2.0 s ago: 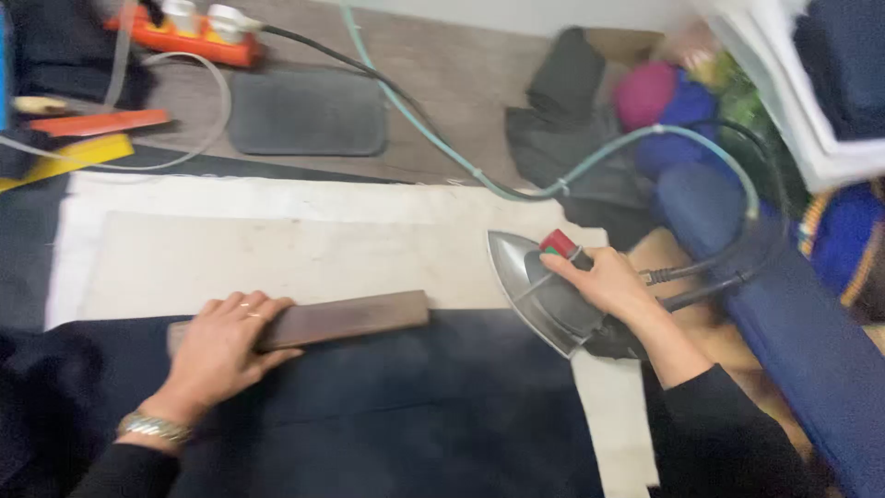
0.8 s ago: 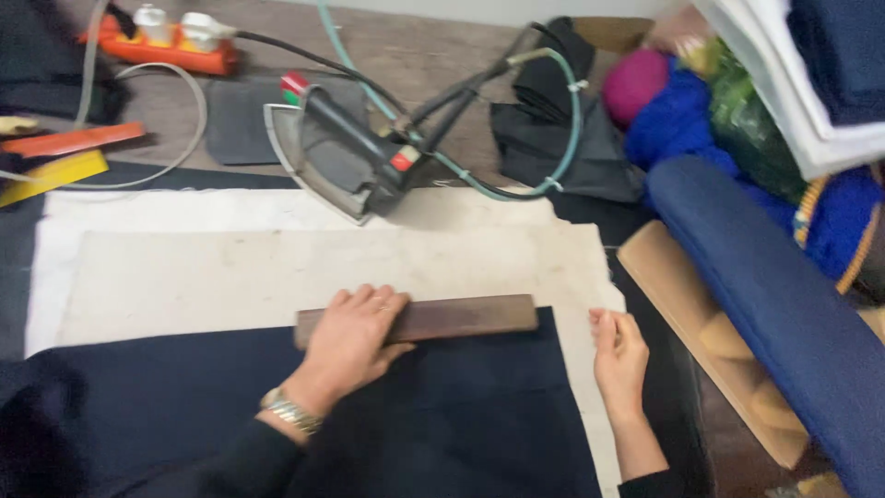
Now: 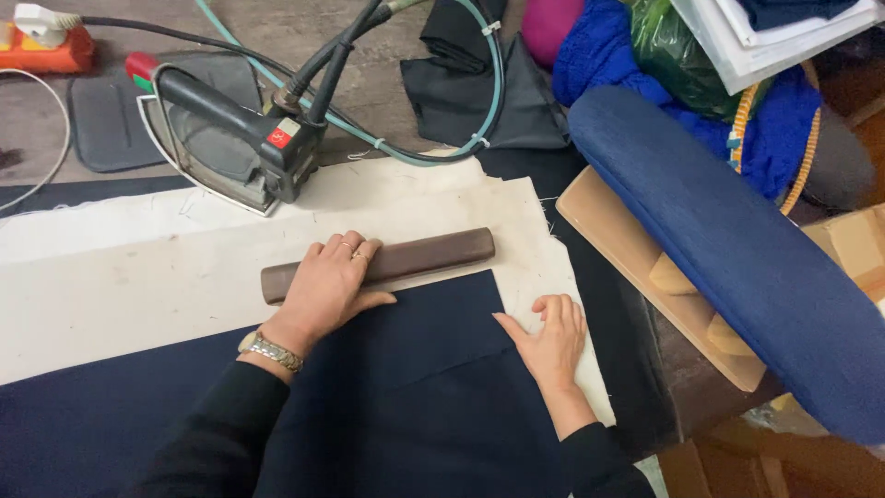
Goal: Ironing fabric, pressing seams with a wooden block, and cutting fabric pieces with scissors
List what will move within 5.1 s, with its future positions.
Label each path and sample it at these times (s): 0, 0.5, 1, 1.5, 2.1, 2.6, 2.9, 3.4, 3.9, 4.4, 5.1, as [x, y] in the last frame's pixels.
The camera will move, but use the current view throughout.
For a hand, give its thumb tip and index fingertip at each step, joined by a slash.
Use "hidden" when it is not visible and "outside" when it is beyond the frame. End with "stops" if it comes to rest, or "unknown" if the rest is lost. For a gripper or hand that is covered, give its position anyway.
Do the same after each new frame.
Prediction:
dark wooden pressing block: [379, 266] [380, 301] [174, 334] outside stops
navy fabric garment piece: [304, 404] [304, 404] [304, 404] [280, 428] [320, 420] [387, 406] [372, 411] [342, 409] [334, 413] [329, 410] [324, 409]
left hand: [386, 302]/[379, 247] [378, 330]/[378, 279] [182, 364]/[167, 320] outside outside outside outside outside outside outside outside
right hand: [497, 319]/[537, 315] [500, 319]/[537, 316] [503, 321]/[534, 321] [482, 322]/[515, 333] [583, 313]/[601, 308] [501, 325]/[513, 293] [423, 345]/[437, 300] [415, 347]/[436, 300] stops

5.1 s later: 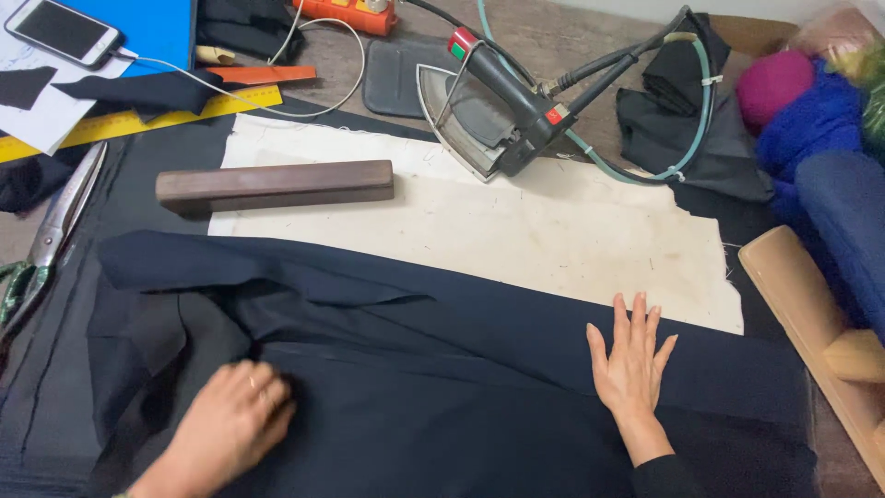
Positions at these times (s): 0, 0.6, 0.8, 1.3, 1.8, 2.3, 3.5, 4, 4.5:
left hand: [296, 408]/[282, 398] [279, 429]/[263, 414] [293, 383]/[291, 351] [362, 427]/[358, 400] [358, 472]/[354, 486] [337, 404]/[308, 339] [284, 288]/[301, 279] [258, 340]/[274, 325] [281, 344]/[280, 321]

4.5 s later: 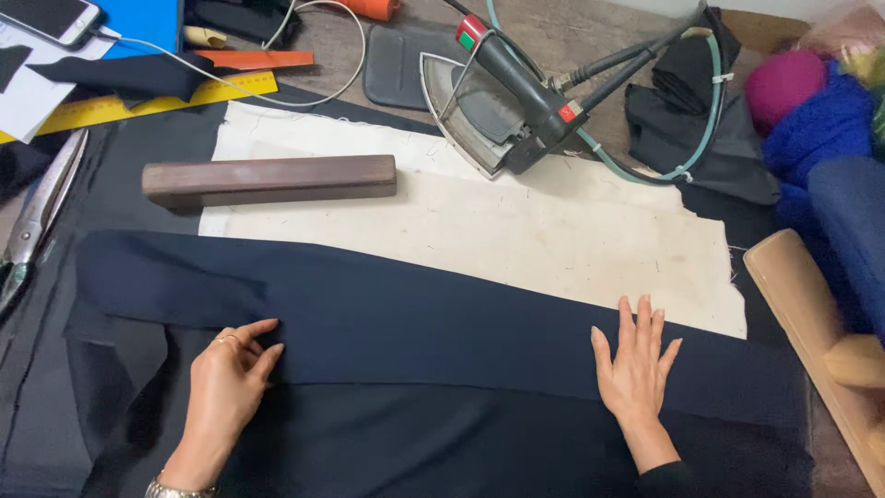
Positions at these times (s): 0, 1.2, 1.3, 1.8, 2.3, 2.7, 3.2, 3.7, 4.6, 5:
navy fabric garment piece: [429, 378] [418, 342] [416, 341] [416, 345] [414, 344] [415, 346] [413, 359] [418, 372] [421, 379] [423, 378]
left hand: [278, 349]/[277, 325] [295, 251]/[295, 239] [295, 251]/[297, 239] [294, 250]/[292, 246] [296, 234]/[288, 232] [295, 233]/[302, 235] [342, 279]/[325, 237] [334, 332]/[342, 268] [380, 321]/[340, 271] [382, 321]/[343, 272]
right hand: [596, 333]/[624, 299] [589, 324]/[618, 293] [587, 324]/[617, 293] [588, 320]/[616, 292] [590, 323]/[617, 291] [593, 327]/[620, 291] [556, 332]/[570, 291] [437, 407]/[420, 392] [538, 395]/[539, 391] [538, 392]/[538, 391]

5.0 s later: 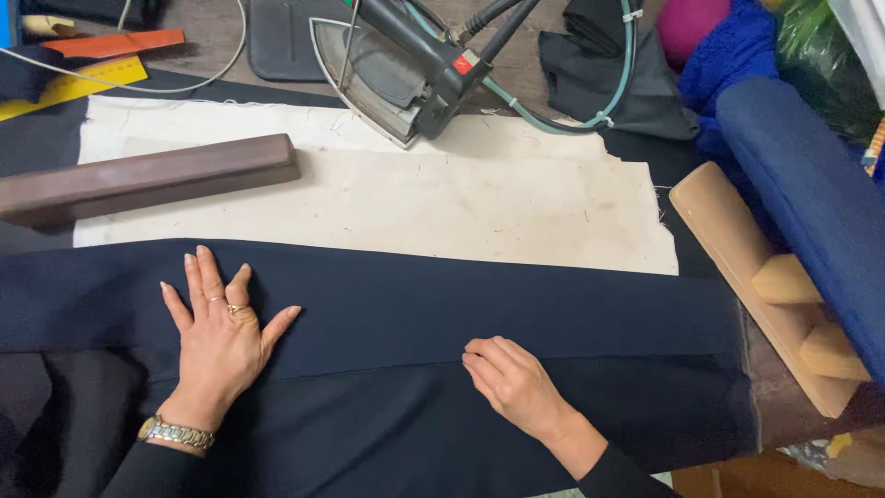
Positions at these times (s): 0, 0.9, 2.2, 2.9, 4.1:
left hand: [297, 314]/[244, 268] [320, 318]/[241, 272] [235, 295]/[247, 277] [282, 293]/[256, 241] [243, 288]/[237, 240]
right hand: [466, 361]/[466, 359] [440, 377]/[438, 373] [370, 365]/[370, 380] [358, 316]/[371, 265] [269, 334]/[273, 270]

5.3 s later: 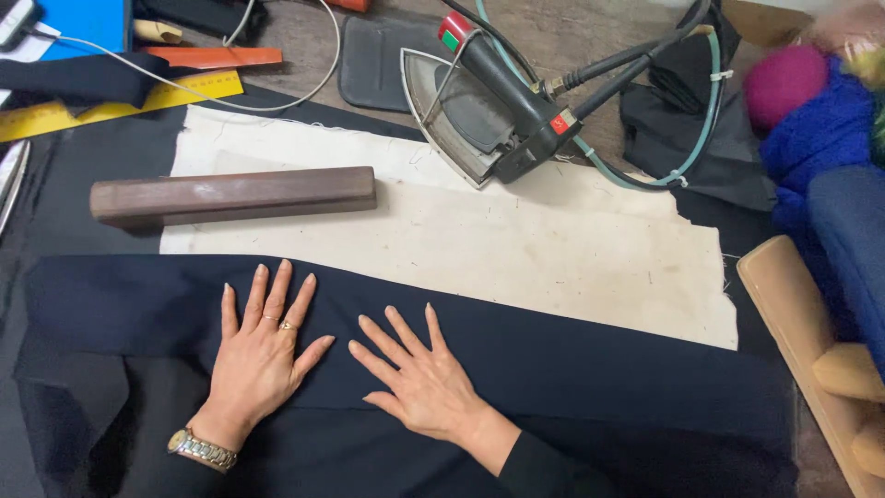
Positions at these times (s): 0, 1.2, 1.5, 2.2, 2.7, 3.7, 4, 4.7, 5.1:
steam iron with black handle: [484, 108] [484, 108] [484, 108] [485, 109] [483, 107] [592, 322] [599, 347] [401, 302] [371, 295]
left hand: [330, 342]/[313, 278] [337, 326]/[316, 269] [335, 320]/[307, 268] [327, 311]/[296, 269] [328, 310]/[298, 281] [323, 315]/[295, 261] [318, 317]/[295, 262] [241, 319]/[235, 259] [179, 254]/[181, 206]
right hand: [364, 399]/[348, 345] [521, 347]/[545, 312] [627, 281]/[649, 249] [451, 56]/[464, 85] [448, 53]/[470, 79] [597, 324]/[595, 312] [587, 352]/[613, 352] [345, 295]/[419, 305] [310, 289]/[388, 295]

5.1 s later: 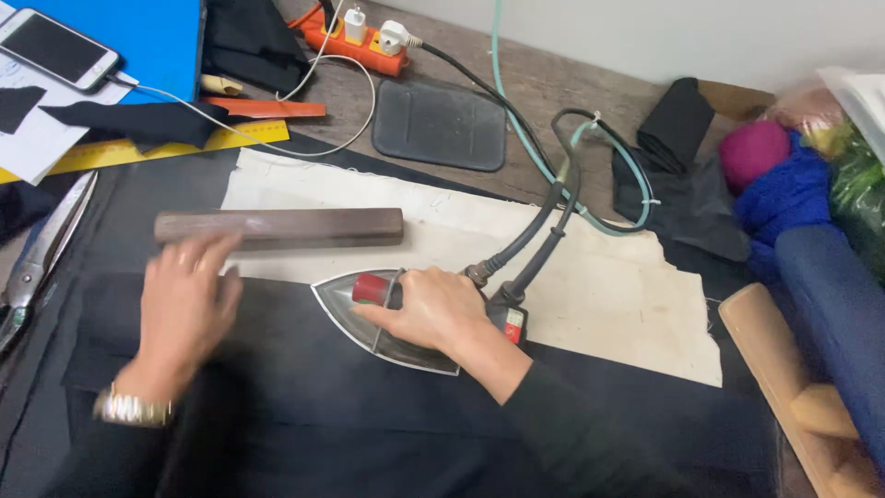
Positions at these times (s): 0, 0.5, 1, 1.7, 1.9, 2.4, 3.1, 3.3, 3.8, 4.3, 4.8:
steam iron with black handle: [401, 318] [424, 328] [567, 369] [627, 282] [542, 209] [487, 145] stops
dark wooden pressing block: [278, 228] [268, 229] [348, 288] [505, 329] [508, 333] [508, 334] [504, 365] [553, 356] [610, 363] [510, 349] [445, 342]
left hand: [233, 275]/[240, 233] [293, 254]/[288, 206] [365, 319]/[370, 270] [506, 359]/[520, 318] [513, 363]/[522, 319] [525, 366]/[511, 323] [514, 388]/[521, 343] [564, 383]/[570, 339] [570, 359]/[573, 328] [327, 348]/[319, 305] [140, 350]/[140, 324]
right hand: [354, 309]/[419, 317] [387, 321]/[440, 324] [550, 371]/[594, 373] [620, 253]/[635, 268] [532, 172]/[545, 175] [493, 108]/[503, 97] [741, 419]/[725, 410] [769, 434]/[750, 424] [628, 392]/[638, 350] [482, 355]/[483, 312] [412, 354]/[399, 307]

